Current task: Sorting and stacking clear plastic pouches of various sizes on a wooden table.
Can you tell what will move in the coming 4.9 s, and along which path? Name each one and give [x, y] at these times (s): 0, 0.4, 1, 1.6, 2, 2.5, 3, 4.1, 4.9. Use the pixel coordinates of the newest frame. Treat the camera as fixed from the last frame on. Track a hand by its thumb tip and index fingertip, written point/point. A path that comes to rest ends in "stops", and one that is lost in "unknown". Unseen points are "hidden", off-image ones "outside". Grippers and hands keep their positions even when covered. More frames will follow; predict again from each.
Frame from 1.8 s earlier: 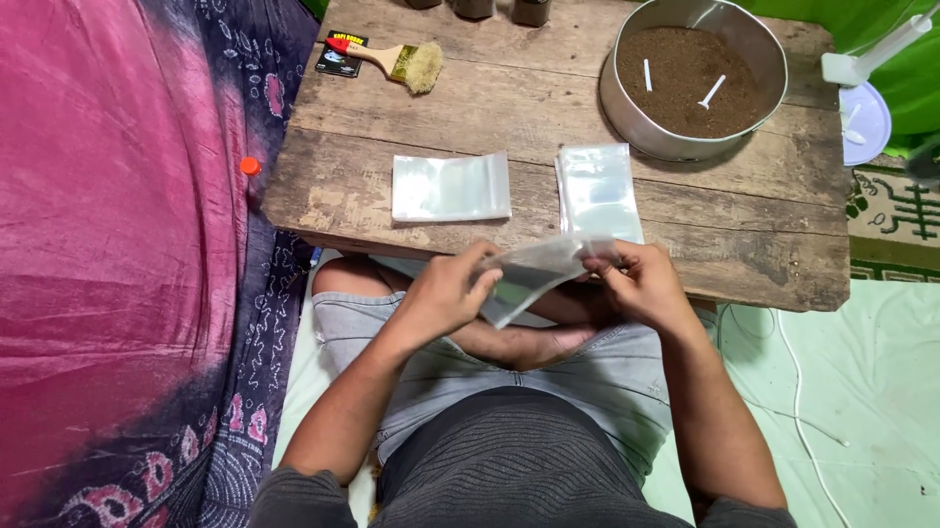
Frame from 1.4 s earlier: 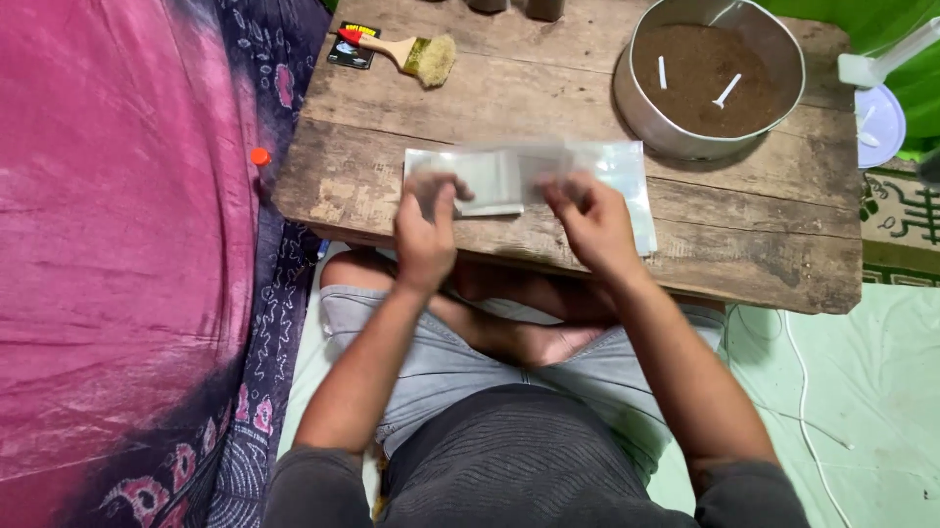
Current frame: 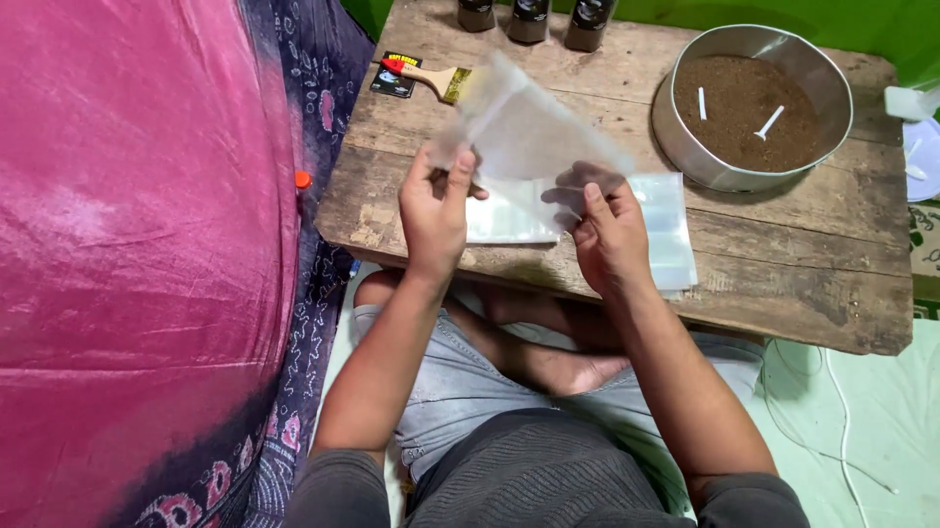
small bunch of clear plastic pouches: [532, 142] [508, 182] [500, 203] hidden hidden hidden hidden hidden hidden
left hand: [469, 151]/[471, 158] [456, 195]/[446, 178] [458, 213]/[436, 190] [459, 221]/[446, 189] [468, 232]/[448, 196] [470, 229]/[456, 200] [464, 228]/[448, 202] [458, 214]/[443, 195] [465, 211]/[442, 161]
right hand: [591, 182]/[582, 168] [554, 174]/[546, 169] [536, 203]/[553, 180] [536, 211]/[544, 185] [543, 225]/[544, 189] [543, 220]/[545, 195] [529, 221]/[533, 196] [523, 214]/[530, 197] [525, 207]/[542, 161]

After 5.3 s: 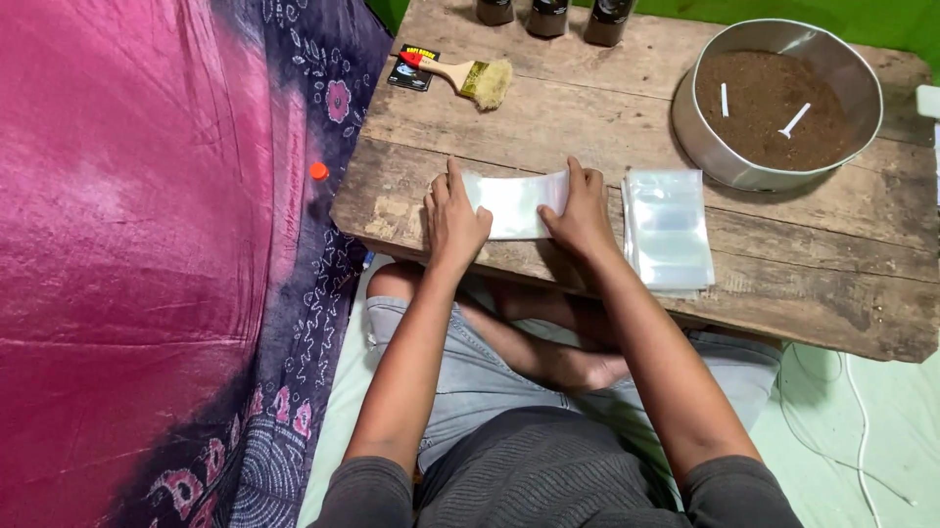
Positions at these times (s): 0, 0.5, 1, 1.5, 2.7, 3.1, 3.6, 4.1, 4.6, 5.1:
handful of clear zip pouches: hidden hidden [694, 242] [731, 248] [657, 327] [644, 327] [646, 328] [633, 328] [632, 322] [632, 331]
small bunch of clear zip pouches: hidden hidden hidden hidden [549, 315] [554, 312] [525, 293] [553, 307] [519, 286] [561, 305]
left hand: [482, 212]/[449, 159] [490, 222]/[503, 206] [670, 260]/[655, 235] [699, 269]/[687, 233] [526, 274]/[515, 268] [549, 310]/[528, 293] [501, 281]/[503, 277] [559, 317]/[555, 298] [512, 280]/[507, 270] [562, 315]/[557, 298]
right hand: [542, 210]/[572, 159] [684, 222]/[689, 199] [718, 274]/[726, 263] [745, 282]/[760, 270] [649, 348]/[630, 312] [617, 336]/[617, 332] [623, 334]/[628, 335] [601, 337]/[595, 317] [627, 332]/[615, 292] [605, 334]/[601, 319]

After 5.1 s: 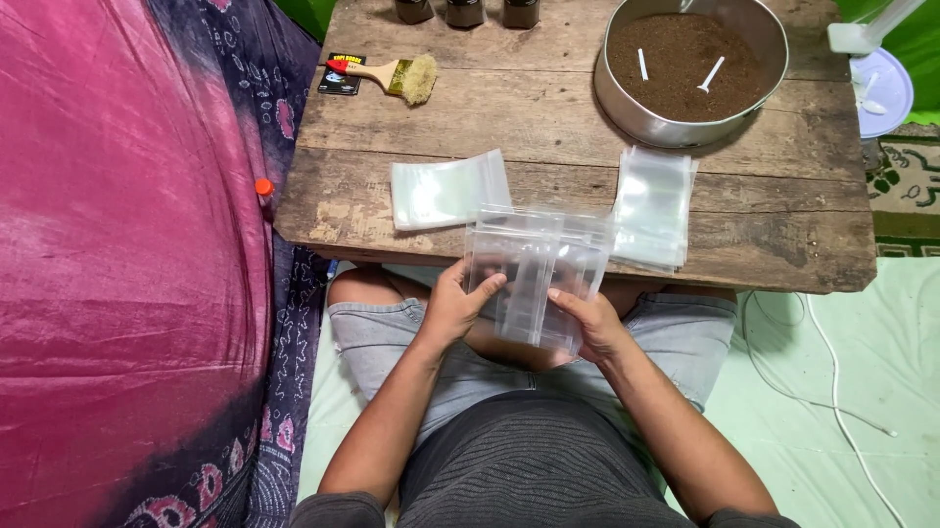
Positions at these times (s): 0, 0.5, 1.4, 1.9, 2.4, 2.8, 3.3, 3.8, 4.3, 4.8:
handful of clear zip pouches: [566, 282] [574, 270] [653, 200] [648, 201] hidden hidden hidden hidden hidden hidden
small bunch of clear zip pouches: [507, 271] [458, 260] [461, 254] [552, 288] [569, 292] [576, 294] [577, 290] [568, 291] [564, 297] [546, 323]
left hand: [508, 280]/[502, 266] [452, 249]/[448, 245] [450, 251]/[450, 244] [541, 287]/[543, 278] [536, 297]/[538, 309] [538, 315]/[545, 311] [540, 313]/[548, 313] [527, 316]/[533, 317] [520, 315]/[518, 321] [536, 285]/[531, 274]
right hand: [541, 288]/[539, 276] [565, 281]/[561, 252] [651, 229]/[670, 182] [554, 283]/[538, 246] [597, 292]/[573, 209] [607, 279]/[590, 215] [613, 258]/[600, 208] [587, 260]/[586, 216] [577, 251]/[565, 228] [541, 291]/[532, 278]

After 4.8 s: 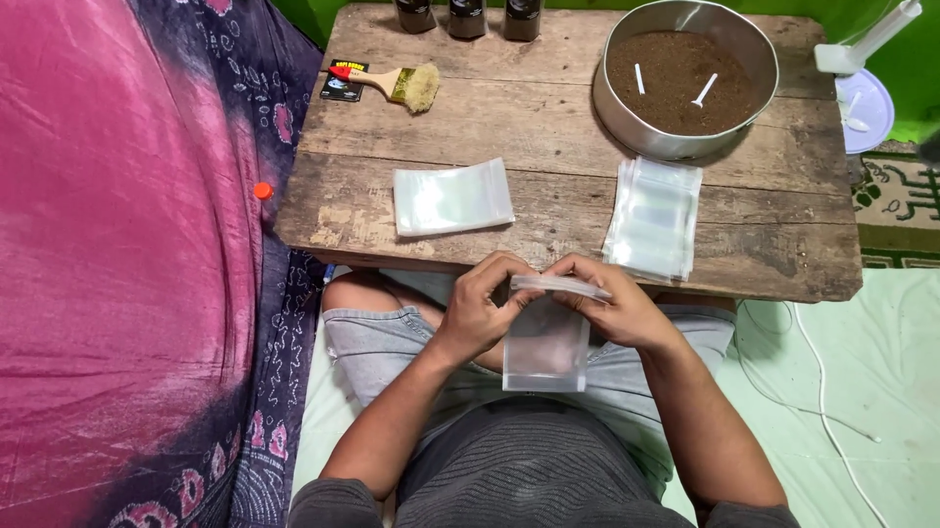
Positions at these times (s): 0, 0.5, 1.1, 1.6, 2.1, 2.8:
small bunch of clear zip pouches: [549, 329] [551, 319] [557, 289] [535, 305] [536, 307] [516, 237]
left hand: [541, 291]/[536, 279] [541, 278]/[527, 273] [548, 294]/[540, 280] [537, 296]/[536, 282] [493, 283]/[500, 278] [465, 254]/[463, 241]
right hand: [545, 296]/[537, 284] [550, 278]/[549, 272] [571, 247]/[572, 244] [553, 326]/[544, 301] [547, 325]/[544, 309] [570, 235]/[576, 232]

